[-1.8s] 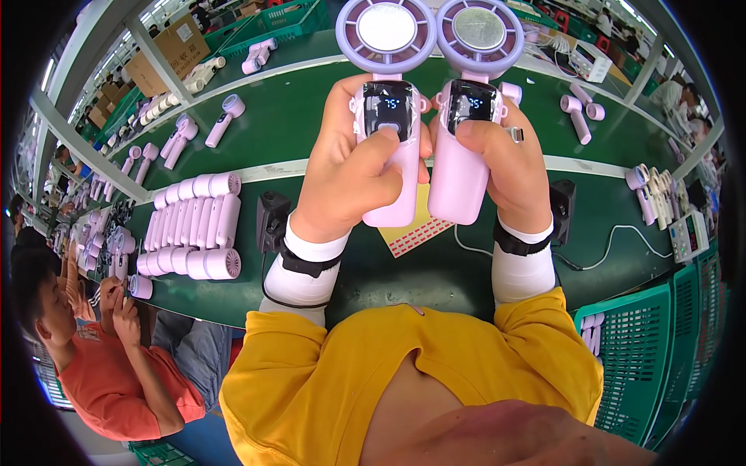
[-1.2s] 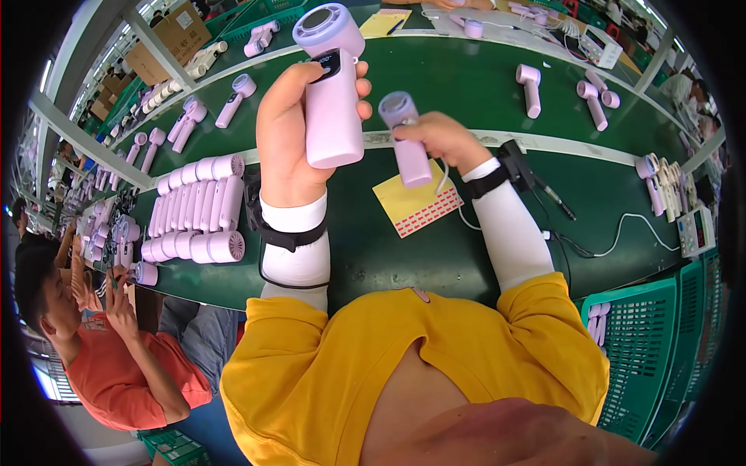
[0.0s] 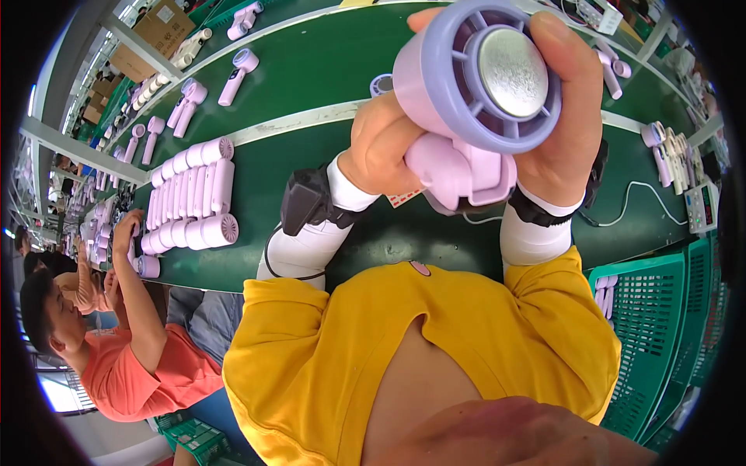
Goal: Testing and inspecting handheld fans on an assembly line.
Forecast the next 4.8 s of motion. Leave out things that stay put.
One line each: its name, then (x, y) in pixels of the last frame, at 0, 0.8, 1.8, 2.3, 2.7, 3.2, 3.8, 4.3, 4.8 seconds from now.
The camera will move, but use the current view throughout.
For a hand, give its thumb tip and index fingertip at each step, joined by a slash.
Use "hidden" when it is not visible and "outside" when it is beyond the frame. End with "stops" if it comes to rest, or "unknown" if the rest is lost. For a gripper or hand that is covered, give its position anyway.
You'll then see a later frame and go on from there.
lilac handheld fan: (466, 122) (114, 321) (480, 139) (199, 182) (328, 89) (409, 103) (380, 65) (373, 49) (76, 299)
white USB charging cable: (478, 221) (482, 163) (494, 166) (499, 168) (485, 174) (470, 182) (463, 180) (460, 179) (483, 170)
left hand: (455, 148)/(443, 94) (241, 430)/(162, 425) (419, 201)/(473, 101) (183, 280)/(224, 157) (261, 80)/(364, 68) (378, 146)/(427, 48) (364, 97)/(363, 13) (377, 92)/(347, 2) (127, 338)/(92, 226)
right hand: (595, 25)/(489, 12) (599, 23)/outside (620, 75)/(583, 20) (518, 24)/(506, 41) (478, 60)/(469, 77) (472, 107)/(487, 130) (440, 91)/(451, 109) (424, 64)/(430, 77) (617, 42)/(587, 38)

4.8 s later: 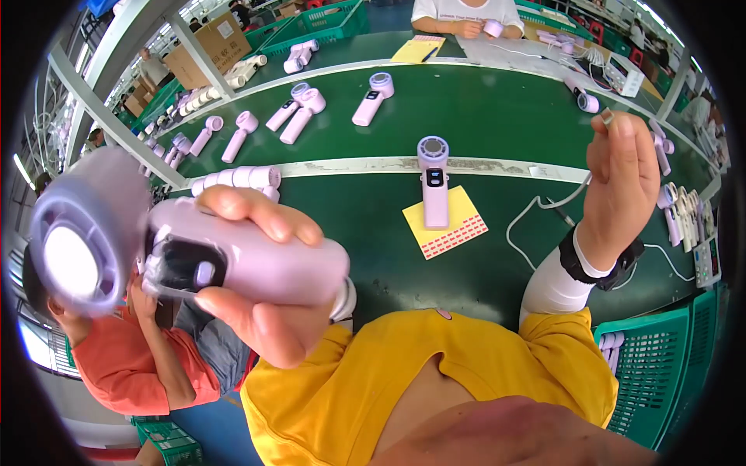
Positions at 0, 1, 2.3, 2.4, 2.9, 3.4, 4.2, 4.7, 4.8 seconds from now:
lilac handheld fan: (186, 250) (483, 106) stops
lilac handheld fan: (435, 182) (435, 182) (477, 200) (473, 196) (293, 184) (240, 340) (427, 166) (429, 148) (418, 142)
white USB charging cable: (513, 224) (528, 207) (510, 249) (503, 247) (493, 215) (502, 210) (449, 241) (476, 238) (473, 237)
left hand: (230, 299)/(194, 199) (418, 99)/(411, 106) (461, 237)/(468, 201) (460, 226)/(469, 175) (265, 206)/(349, 160) (310, 431)/(266, 371) (415, 196)/(440, 165) (411, 190)/(415, 125) (405, 185)/(398, 120)
right hand: (620, 124)/(599, 121) (696, 195)/(672, 167) (485, 110)/(468, 136) (498, 103)/(473, 125) (506, 118)/(506, 111) (529, 110)/(510, 110) (465, 180)/(459, 188) (463, 173)/(473, 183) (451, 163)/(460, 177)

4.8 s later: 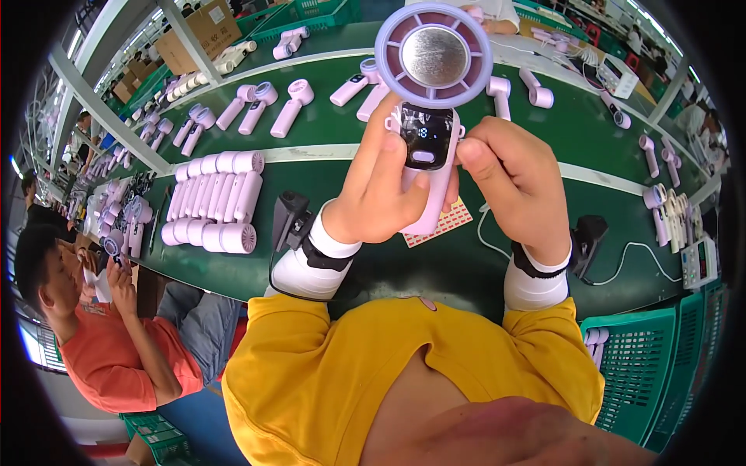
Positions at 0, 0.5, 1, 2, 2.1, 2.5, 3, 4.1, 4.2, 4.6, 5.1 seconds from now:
lilac handheld fan: (428, 126) (382, 123) (260, 325) (499, 103) stops
lilac handheld fan: (353, 82) (353, 82) (353, 82) (353, 82) (413, 74) (417, 70) (381, 101) (379, 125) (381, 124) (429, 127) (418, 129)
lilac handheld fan: (375, 99) (375, 99) (375, 99) (375, 99) (434, 80) (434, 77) (436, 127) (339, 98) (341, 97) (347, 110) (350, 127)
white USB charging cable: (481, 227) (477, 217) (491, 195) (523, 184) (523, 185) (506, 177) (473, 203) (452, 228) (451, 227) (456, 226) (452, 235)
left hand: (411, 169)/(411, 101) (411, 172)/(377, 91) (225, 359)/(194, 286) (421, 104)/(403, 105) (413, 100)/(394, 96) (418, 102)/(409, 102) (339, 145)/(423, 125) (354, 93)/(368, 82) (354, 93)/(366, 81) (371, 112)/(374, 96) (388, 156)/(380, 100)
right hand: (464, 149)/(470, 164) (480, 137)/(478, 146) (567, 114)/(551, 111) (684, 186)/(666, 169) (687, 186)/(666, 167) (631, 120)/(610, 128) (428, 120)/(425, 126) (462, 104)/(431, 92) (460, 106)/(429, 95) (443, 113)/(433, 118) (458, 102)/(429, 113)

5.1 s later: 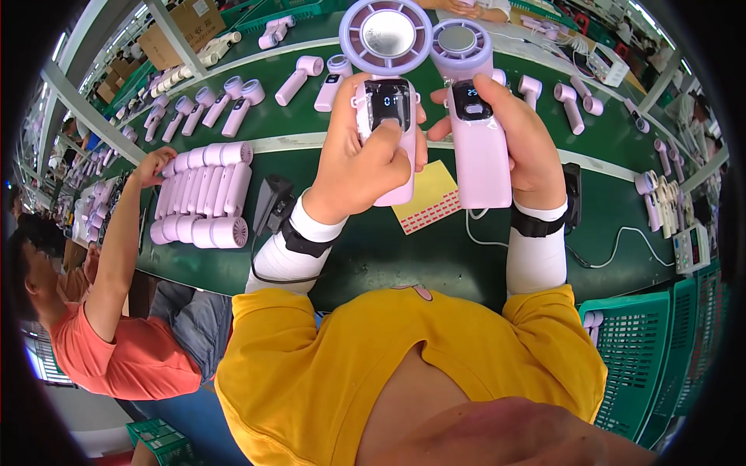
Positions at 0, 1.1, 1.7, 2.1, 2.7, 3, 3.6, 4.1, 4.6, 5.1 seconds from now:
lilac handheld fan: (473, 113) (465, 111) (464, 109) (460, 108) (411, 176) (411, 182) (393, 184) stops
lilac handheld fan: (387, 105) (393, 112) (393, 110) (392, 107) (375, 183) (376, 187) (359, 189) stops
lilac handheld fan: (300, 79) (300, 79) (300, 79) (300, 79) (300, 79) (300, 79) (363, 63) (365, 63) (304, 108) (283, 168)
lilac handheld fan: (332, 83) (332, 83) (332, 83) (332, 83) (332, 83) (332, 83) (397, 78) (410, 75) (415, 88) (424, 120)
white USB charging cable: (470, 228) (464, 229) (464, 227) (465, 227) (455, 217) (461, 220) (474, 198) (466, 177) (444, 193) (440, 214)
left hand: (402, 143)/(393, 81) (406, 158)/(405, 88) (405, 156)/(401, 87) (405, 148)/(401, 85) (386, 181)/(379, 168) (371, 176)/(360, 169) (363, 86)/(353, 77) (374, 83)/(377, 79) (335, 127)/(335, 98) (323, 168)/(321, 128)
right hand: (480, 87)/(443, 97) (461, 122)/(442, 91) (462, 125)/(439, 88) (457, 121)/(435, 89) (408, 171)/(409, 183) (414, 172)/(431, 176) (397, 91)/(412, 97) (414, 92)/(415, 96) (417, 126)/(419, 98) (424, 156)/(426, 115)

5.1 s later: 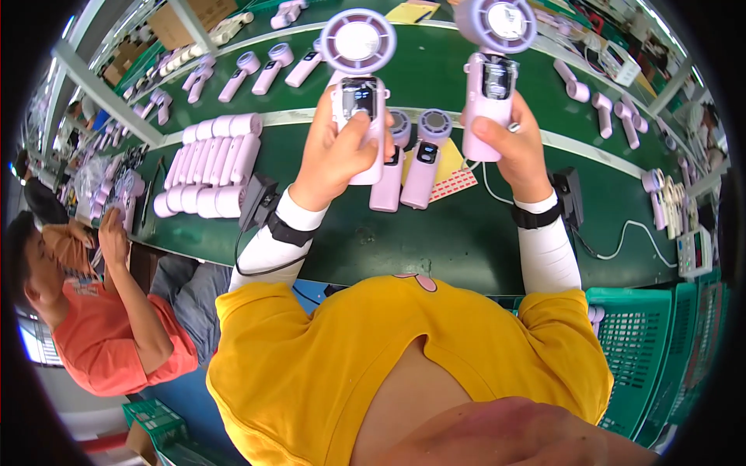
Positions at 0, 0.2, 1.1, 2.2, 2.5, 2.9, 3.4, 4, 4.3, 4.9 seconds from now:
lilac handheld fan: (359, 98) (351, 102) (349, 133) (362, 156) (369, 148) stops
lilac handheld fan: (493, 79) (515, 71) (589, 85) (541, 87) (523, 89) (463, 77) (482, 90) (493, 111) (469, 127) (231, 352)
white USB charging cable: (486, 184) (480, 183) (495, 165) (480, 161) (476, 165) (492, 178) (503, 152) (494, 199) (521, 157) (500, 173)
left hand: (369, 128)/(369, 88) (368, 132)/(367, 94) (354, 156)/(353, 136) (368, 167)/(366, 163) (368, 147)/(360, 137) (480, 135)/(482, 124) (476, 148)/(479, 130) (485, 186)/(489, 138) (462, 141)/(479, 138) (254, 398)/(161, 305)
right hand: (477, 123)/(473, 87) (501, 106)/(487, 70) (601, 92)/(593, 57) (546, 64)/(547, 50) (507, 47)/(513, 44) (528, 43)/(503, 36) (568, 49)/(538, 26) (541, 49)/(508, 48) (537, 90)/(528, 50) (494, 83)/(480, 69)

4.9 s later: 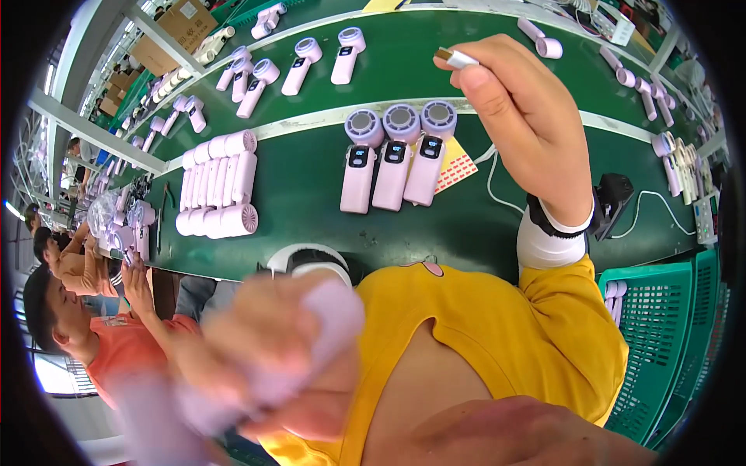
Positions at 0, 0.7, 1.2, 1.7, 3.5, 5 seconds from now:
lilac handheld fan: (239, 379) (422, 118) (406, 91) (416, 90) (516, 49) (516, 49)
lilac handheld fan: (346, 55) (346, 55) (346, 55) hidden (435, 12) (151, 235)
white USB charging cable: (491, 178) (492, 197) (487, 196) (490, 193) (542, 151) (513, 165)
left hand: (258, 416)/(177, 358) (404, 129)/(438, 87) (411, 114)/(396, 42) (434, 133)/(410, 44) (448, 6)/(445, 12) (196, 226)/(215, 106)
right hand: (474, 81)/(459, 65) (490, 135)/(486, 154) (458, 107)/(468, 128) (460, 106)/(461, 121) (662, 87)/(636, 62) (594, 48)/(579, 39)

